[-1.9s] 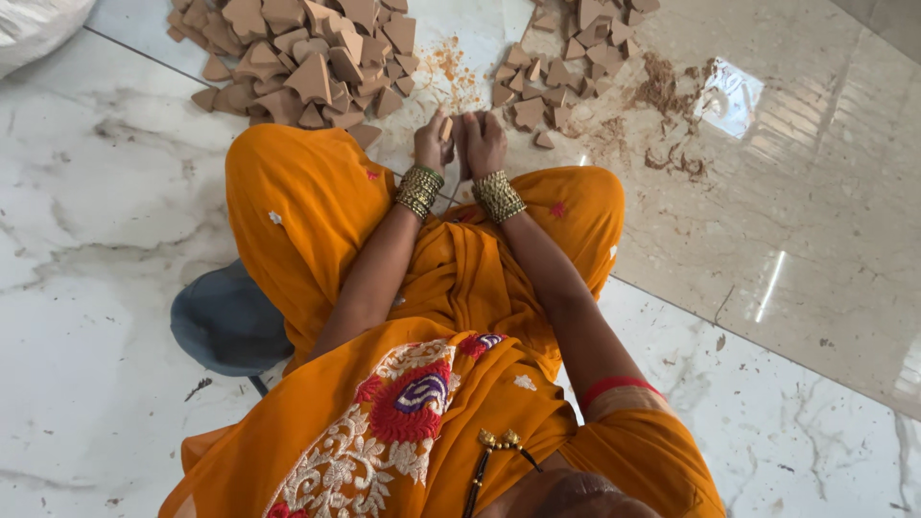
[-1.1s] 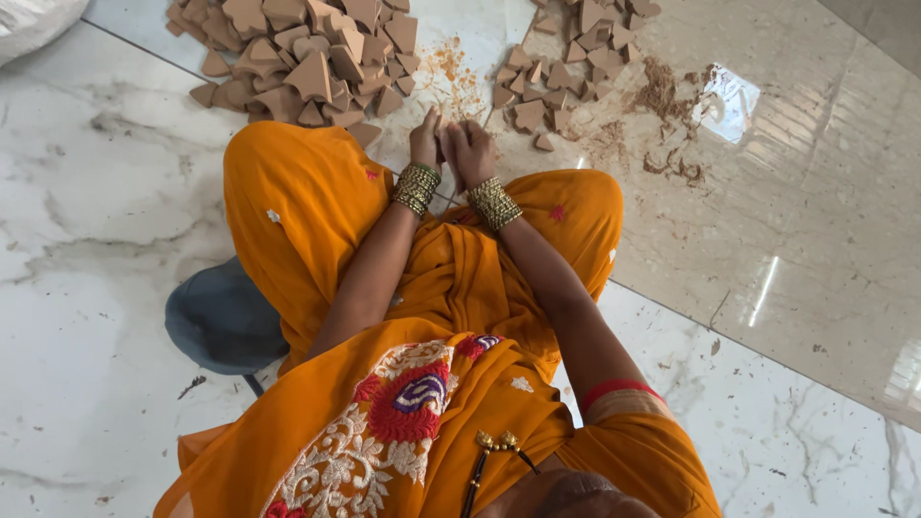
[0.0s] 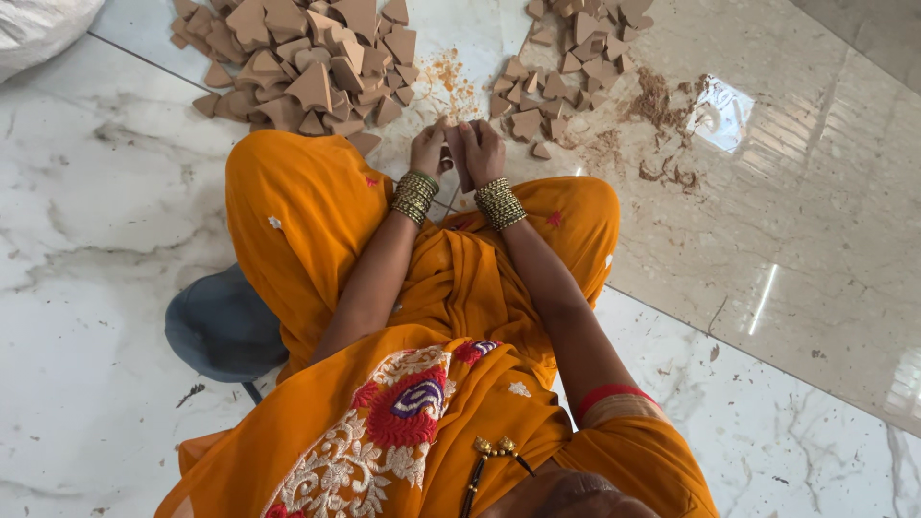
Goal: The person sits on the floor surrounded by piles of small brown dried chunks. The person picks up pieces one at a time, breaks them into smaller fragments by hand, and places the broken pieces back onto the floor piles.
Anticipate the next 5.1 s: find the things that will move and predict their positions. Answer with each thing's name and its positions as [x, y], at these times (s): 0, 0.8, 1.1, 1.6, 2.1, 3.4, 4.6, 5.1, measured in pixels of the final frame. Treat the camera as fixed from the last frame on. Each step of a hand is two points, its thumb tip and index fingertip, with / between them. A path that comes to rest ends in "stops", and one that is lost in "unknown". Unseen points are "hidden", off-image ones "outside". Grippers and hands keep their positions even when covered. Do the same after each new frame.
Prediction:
dark reddish-brown sandpaper piece: [460, 158] [459, 161] [459, 161] [461, 161] [453, 160] [451, 147] [452, 144] [448, 172]
small brown dried chunk: [448, 131] [442, 128] [443, 129] [447, 130] [438, 134] hidden [444, 153] [424, 137]
left hand: [451, 98]/[460, 114] [439, 88]/[454, 125] [438, 92]/[453, 128] [444, 95]/[458, 126] [430, 91]/[449, 127] [450, 110]/[454, 125] [443, 96]/[455, 130] [381, 88]/[429, 125]
right hand: [456, 104]/[462, 118] [452, 105]/[455, 120] [454, 109]/[457, 119] [456, 105]/[461, 111] [453, 106]/[460, 118] [438, 130]/[448, 128] [452, 113]/[459, 111] [431, 121]/[437, 133]

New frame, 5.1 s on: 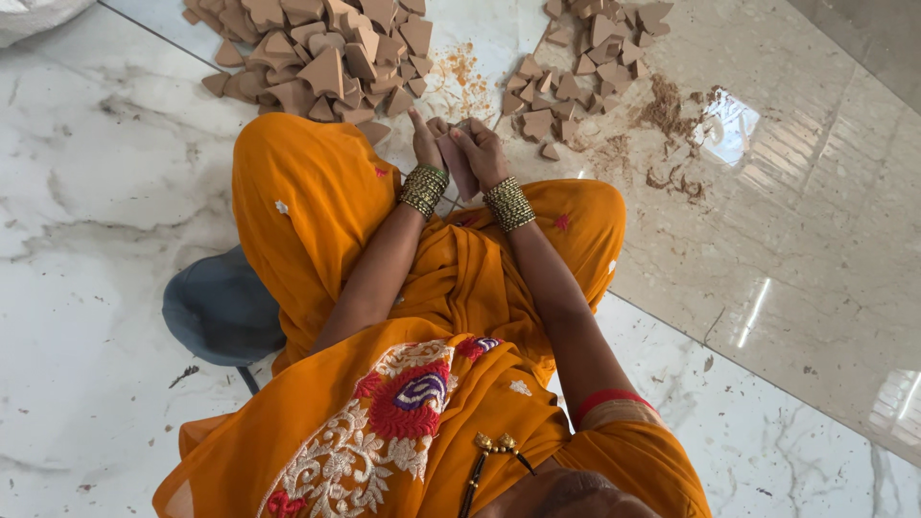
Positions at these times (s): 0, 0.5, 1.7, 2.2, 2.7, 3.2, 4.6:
dark reddish-brown sandpaper piece: [458, 167] [467, 160] [476, 159] [484, 150] [501, 145] [493, 147] [521, 143]
small brown dried chunk: [436, 129] [441, 125] [461, 131] [463, 135] [456, 131] [447, 135] hidden
left hand: [396, 77]/[441, 118] [423, 79]/[459, 88] [459, 97]/[482, 88] [464, 97]/[485, 88] [451, 85]/[466, 107] [441, 90]/[453, 121] [430, 90]/[440, 75]
right hand: [444, 114]/[449, 126] [459, 106]/[455, 116] [472, 103]/[482, 109] [487, 97]/[494, 112] [509, 88]/[520, 106] [496, 94]/[506, 104] [508, 114]/[541, 112]

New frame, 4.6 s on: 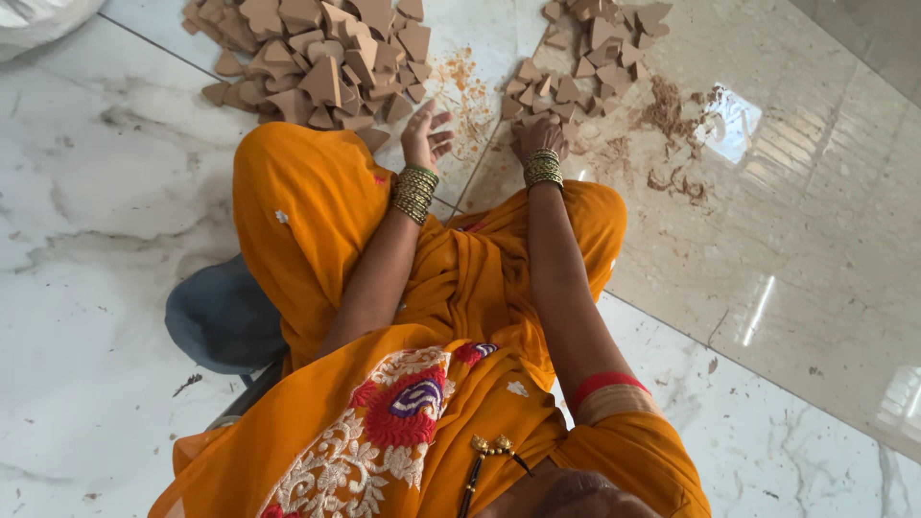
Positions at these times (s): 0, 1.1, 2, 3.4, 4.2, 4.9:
dark reddish-brown sandpaper piece: [520, 147] [492, 145] [471, 150] [477, 140] [459, 159] [468, 155]
larger spade-shaped brown chunk: hidden [440, 138] [448, 135] [461, 149] [435, 128] [451, 140]
left hand: [428, 96]/[438, 81] [430, 86]/[444, 113] [445, 91]/[456, 108] [463, 100]/[476, 108] [422, 81]/[441, 95] [448, 91]/[463, 102]
right hand: [506, 119]/[540, 115] [490, 87]/[477, 103] [448, 112]/[458, 124] [476, 93]/[485, 108] [451, 109]/[463, 120] [465, 104]/[468, 115]

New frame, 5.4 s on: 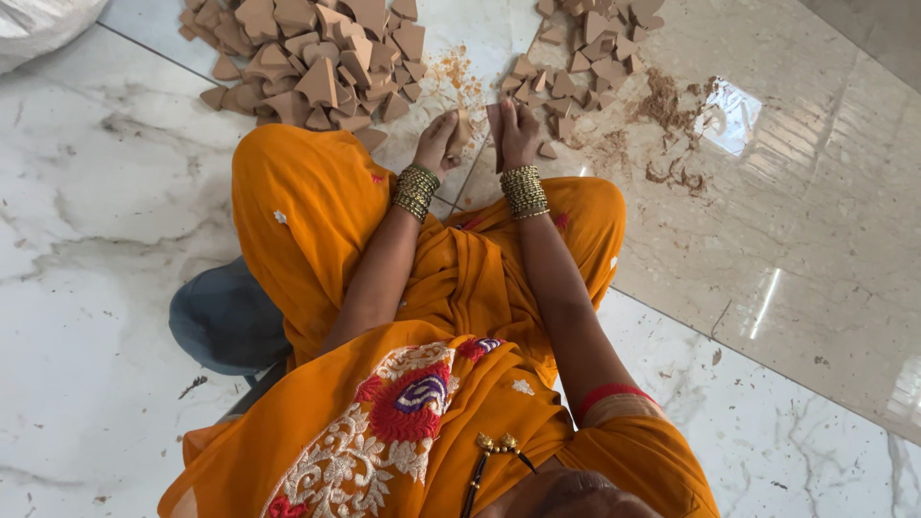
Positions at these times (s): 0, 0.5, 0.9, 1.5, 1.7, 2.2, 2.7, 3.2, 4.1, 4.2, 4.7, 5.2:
dark reddish-brown sandpaper piece: [495, 135] [454, 156] [473, 144] [467, 141] [474, 135] [477, 135] [479, 134] [485, 136] [471, 140] [472, 143] [469, 149] [481, 143]
larger spade-shaped brown chunk: [459, 135] [438, 130] [448, 143] [447, 145] [467, 152] [469, 164] [467, 159] [468, 152] [455, 149] [455, 149] [453, 150] [464, 148]
left hand: [462, 94]/[472, 95] [428, 88]/[442, 80] [439, 94]/[459, 112] [445, 105]/[464, 120] [486, 121]/[481, 140] [491, 117]/[490, 124] [472, 107]/[480, 133] [478, 105]/[484, 120] [457, 98]/[468, 110] [455, 99]/[465, 102] [453, 104]/[455, 94] [469, 103]/[471, 90]
right hand: [501, 77]/[504, 107] [439, 116]/[447, 122] [466, 99]/[468, 113] [471, 98]/[483, 111] [477, 95]/[487, 105] [482, 91]/[490, 105] [486, 92]/[495, 111] [492, 87]/[497, 118] [467, 98]/[470, 114] [465, 100]/[471, 120] [459, 105]/[461, 121] [478, 91]/[479, 112]

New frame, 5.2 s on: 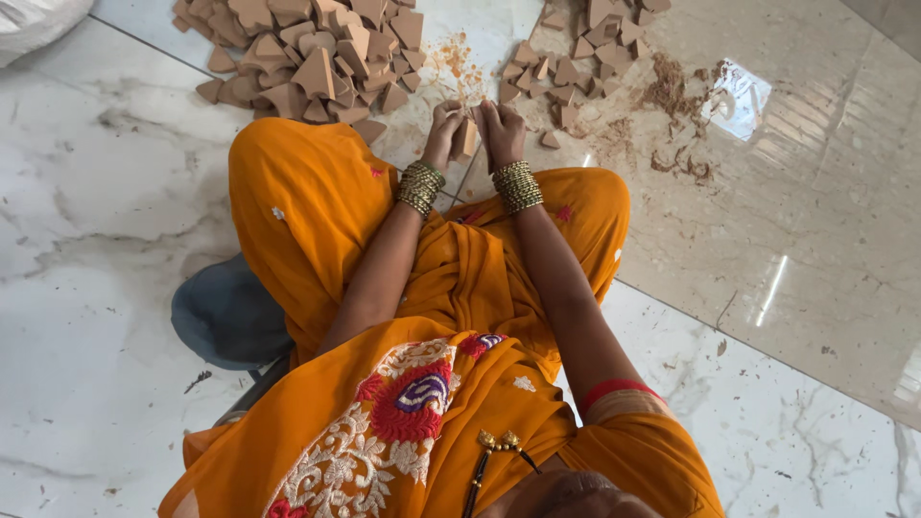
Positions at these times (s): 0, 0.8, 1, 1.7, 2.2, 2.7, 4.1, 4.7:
dark reddish-brown sandpaper piece: [482, 132] [467, 126] [464, 125] [464, 127] [460, 131] [465, 132] [475, 129] [475, 133]
larger spade-shaped brown chunk: [465, 138] [449, 131] [450, 134] [462, 144] [440, 132] [457, 141] [466, 151] [468, 155]
left hand: [470, 92]/[472, 78] [449, 82]/[469, 89] [453, 90]/[467, 108] [483, 111]/[486, 129] [421, 75]/[448, 102] [457, 90]/[476, 112] [470, 98]/[485, 84] [477, 102]/[492, 89]
right hand: [478, 79]/[480, 101] [472, 89]/[486, 98] [463, 98]/[474, 99] [459, 95]/[474, 93] [456, 96]/[469, 96] [459, 98]/[473, 108] [472, 88]/[480, 101] [470, 92]/[481, 103]

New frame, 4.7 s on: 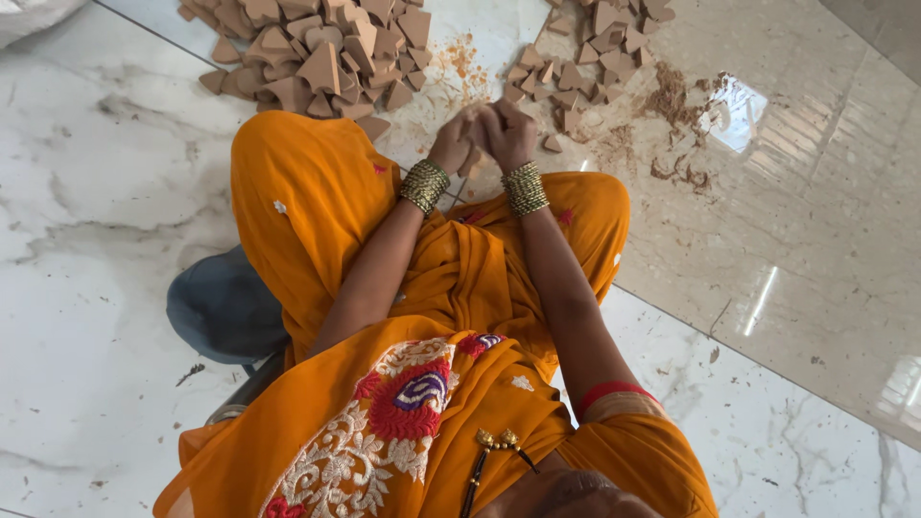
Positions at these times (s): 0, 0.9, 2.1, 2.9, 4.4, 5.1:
dark reddish-brown sandpaper piece: [479, 134] [474, 145] [553, 120] [555, 116] [497, 135] [485, 140]
larger spade-shaped brown chunk: [471, 155] [460, 125] [382, 55] stops
left hand: [482, 104]/[497, 91] [453, 81]/[454, 75] [372, 56]/[385, 40] [388, 66]/[379, 64] [457, 71]/[469, 109] [462, 78]/[462, 108]
right hand: [475, 93]/[486, 104] [459, 94]/[478, 100] [562, 78]/[579, 75] [562, 89]/[571, 79] [484, 84]/[483, 94] [470, 87]/[470, 97]

